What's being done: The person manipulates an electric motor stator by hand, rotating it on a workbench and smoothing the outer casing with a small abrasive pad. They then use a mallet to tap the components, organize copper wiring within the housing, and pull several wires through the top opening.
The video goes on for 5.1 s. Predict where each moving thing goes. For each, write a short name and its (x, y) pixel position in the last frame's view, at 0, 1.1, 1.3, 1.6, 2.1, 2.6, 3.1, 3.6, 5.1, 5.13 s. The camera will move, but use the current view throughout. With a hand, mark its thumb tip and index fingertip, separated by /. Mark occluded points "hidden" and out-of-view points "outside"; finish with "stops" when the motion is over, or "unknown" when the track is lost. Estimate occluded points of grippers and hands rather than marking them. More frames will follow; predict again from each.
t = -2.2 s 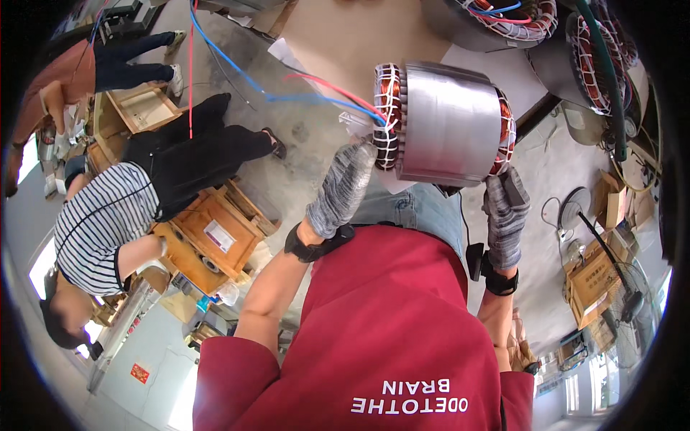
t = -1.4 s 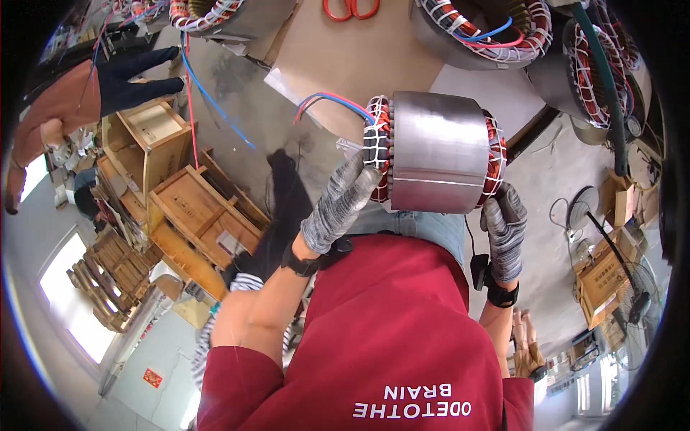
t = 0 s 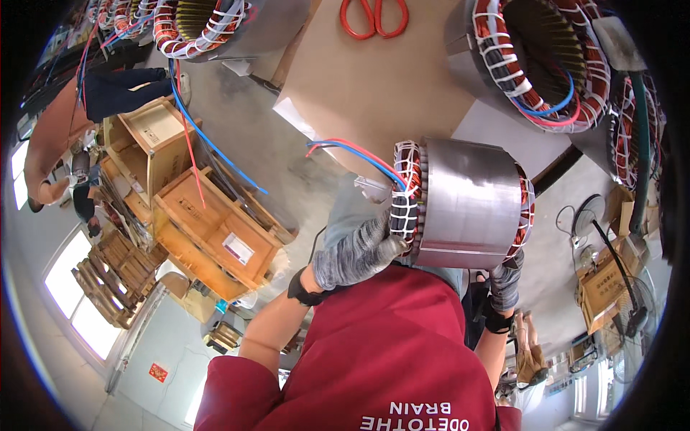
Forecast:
motor stator with copper windings: (464, 203) (447, 199) (422, 190) (421, 178) (428, 193) (425, 174) (426, 173) (430, 177) (456, 177) (456, 175)
dark gray abrasive pad: hidden hidden hidden (468, 238) (458, 269) (467, 260) (465, 256) (467, 257) (496, 244) (496, 244)
left hand: (392, 248)/(408, 224) (385, 240)/(390, 226) (359, 228)/(359, 204) (337, 214)/(346, 174) (325, 203)/(337, 173) (323, 213)/(319, 167) (327, 216)/(318, 165) (336, 207)/(326, 161) (385, 192)/(397, 173) (388, 198)/(398, 180)
right hand: (482, 257)/(497, 228) (476, 250)/(486, 226) (460, 249)/(470, 226) (455, 239)/(469, 217) (451, 262)/(461, 242) (457, 252)/(469, 230) (459, 245)/(468, 224) (459, 248)/(468, 227) (486, 235)/(490, 215) (485, 233)/(489, 215)

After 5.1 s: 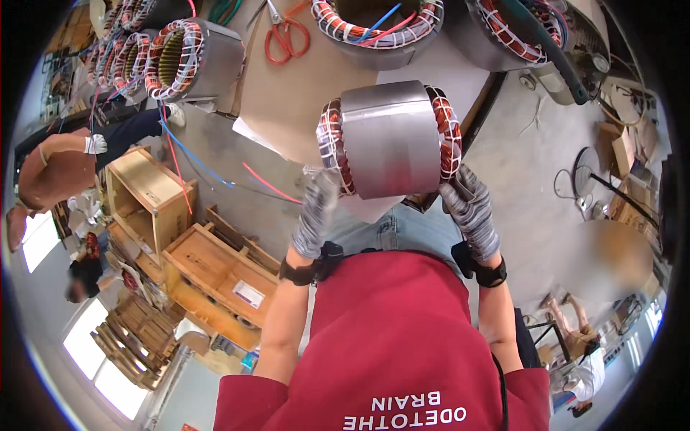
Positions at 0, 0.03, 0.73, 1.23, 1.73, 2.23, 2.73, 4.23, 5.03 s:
motor stator with copper windings: (389, 140) (389, 139) (401, 139) (367, 137) (343, 133) (329, 125) (362, 145) (321, 116) (302, 105)
dark gray abrasive pad: (457, 191) (458, 191) (467, 183) (417, 201) (314, 224) (362, 246) (398, 204) (377, 170) (339, 173)
left hand: (328, 167)/(343, 156) (333, 172)/(345, 162) (342, 175)/(343, 167) (300, 135)/(300, 133) (278, 111)/(294, 90) (249, 87)/(280, 75) (303, 122)/(307, 97) (337, 167)/(324, 142) (283, 139)/(264, 132)
right hand: (441, 184)/(442, 167) (440, 183)/(440, 168) (448, 181)/(447, 169) (400, 200)/(408, 188) (311, 217)/(317, 172) (347, 235)/(331, 202) (372, 204)/(383, 164) (369, 180)/(369, 163) (329, 175)/(354, 115)

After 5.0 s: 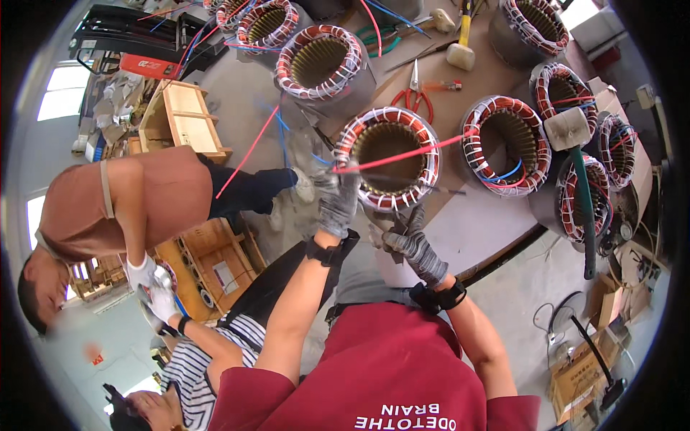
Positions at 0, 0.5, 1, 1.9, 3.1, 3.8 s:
motor stator with copper windings: (502, 147) (502, 147) (502, 147) (502, 141) (492, 223) (474, 231)
dark gray abrasive pad: (390, 239) (480, 253) (517, 237) hidden (538, 234) (538, 234)
left hand: (362, 186)/(351, 171) (278, 142)/(235, 124) (371, 284)/(355, 240) (488, 192)/(488, 156) (435, 297)/(450, 285) (437, 235)/(406, 190)
right hand: (386, 239)/(423, 197) (484, 248)/(499, 219) (519, 238)/(528, 225) (563, 186)/(576, 180) (513, 250)/(521, 227) (492, 260)/(504, 253)

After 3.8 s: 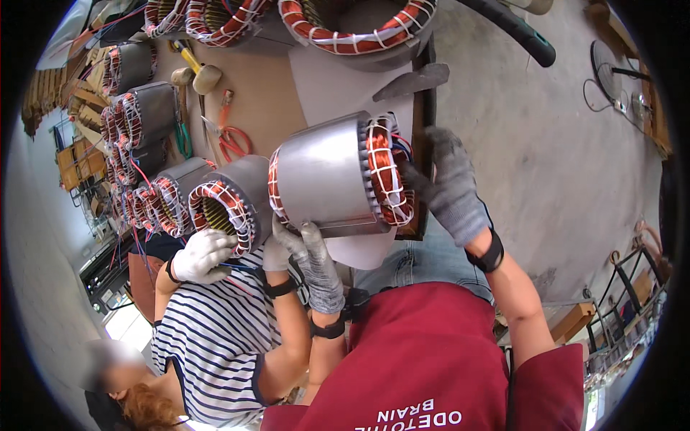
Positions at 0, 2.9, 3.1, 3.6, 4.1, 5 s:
motor stator with copper windings: (340, 176) (331, 210) (333, 216) (342, 221) (342, 210) (353, 205)
left hand: (304, 223)/(276, 207) (301, 278)/(298, 251) (304, 286)/(300, 264) (332, 279)/(328, 270) (321, 286)/(313, 264) (389, 269)/(370, 234)
right hand: (415, 159)/(420, 137) (386, 257)/(384, 229) (397, 250)/(394, 214) (422, 224)/(414, 183) (415, 233)/(406, 214) unknown

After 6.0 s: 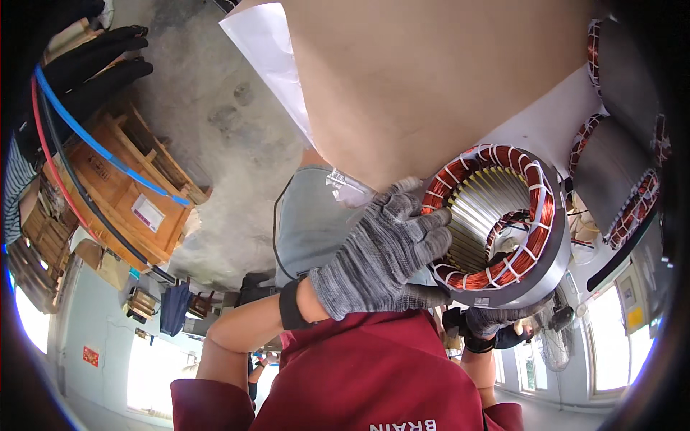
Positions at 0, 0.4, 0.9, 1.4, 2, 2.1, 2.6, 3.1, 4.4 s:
motor stator with copper windings: (496, 226) (499, 225) (504, 220) (509, 214) (511, 208) (508, 206) (499, 188) (503, 193) (507, 202)
orange lighter: outside outside outside outside outside outside outside (512, 53) hidden
left hand: (438, 299)/(442, 238) (436, 278)/(435, 226) (446, 275)/(453, 217) (458, 267)/(466, 186) (458, 277)/(467, 179) (455, 269)/(463, 175) outside (500, 93)/(500, 59) (453, 177)/(444, 163)

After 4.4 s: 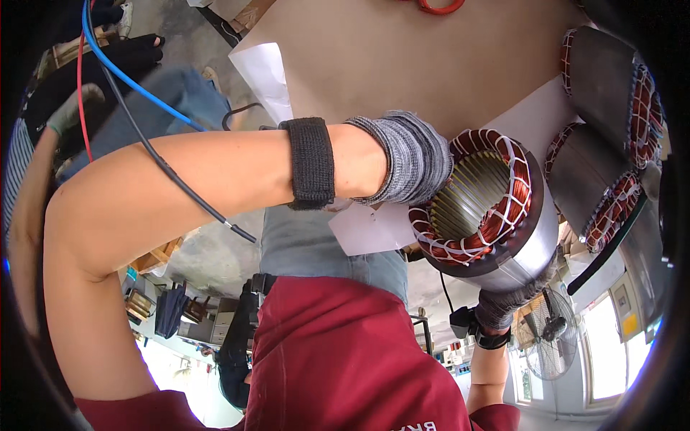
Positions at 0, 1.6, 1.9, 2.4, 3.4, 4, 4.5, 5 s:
motor stator with copper windings: (485, 208) (488, 206) (493, 204) (503, 186) (349, 157) (368, 129) (478, 163) (428, 229)
dark gray abrasive pad: hidden hidden hidden hidden (512, 191) (518, 250) (458, 269) (436, 305)
orange lighter: hidden (466, 122) (443, 101) (499, 60) stops
left hand: (427, 184)/(420, 173) (443, 130)/(441, 115) (417, 128)/(427, 99) (462, 243)/(482, 204) (333, 165)/(321, 110) (339, 140)/(320, 67) (378, 203)/(378, 104) (353, 284)/(336, 207)
right hand: (522, 265)/(546, 249) (503, 263)/(552, 253) (526, 255)/(557, 243) (529, 269)/(530, 235) (465, 239)/(489, 229) (495, 232)/(514, 230) (448, 269)/(472, 231) (423, 297)/(441, 279)

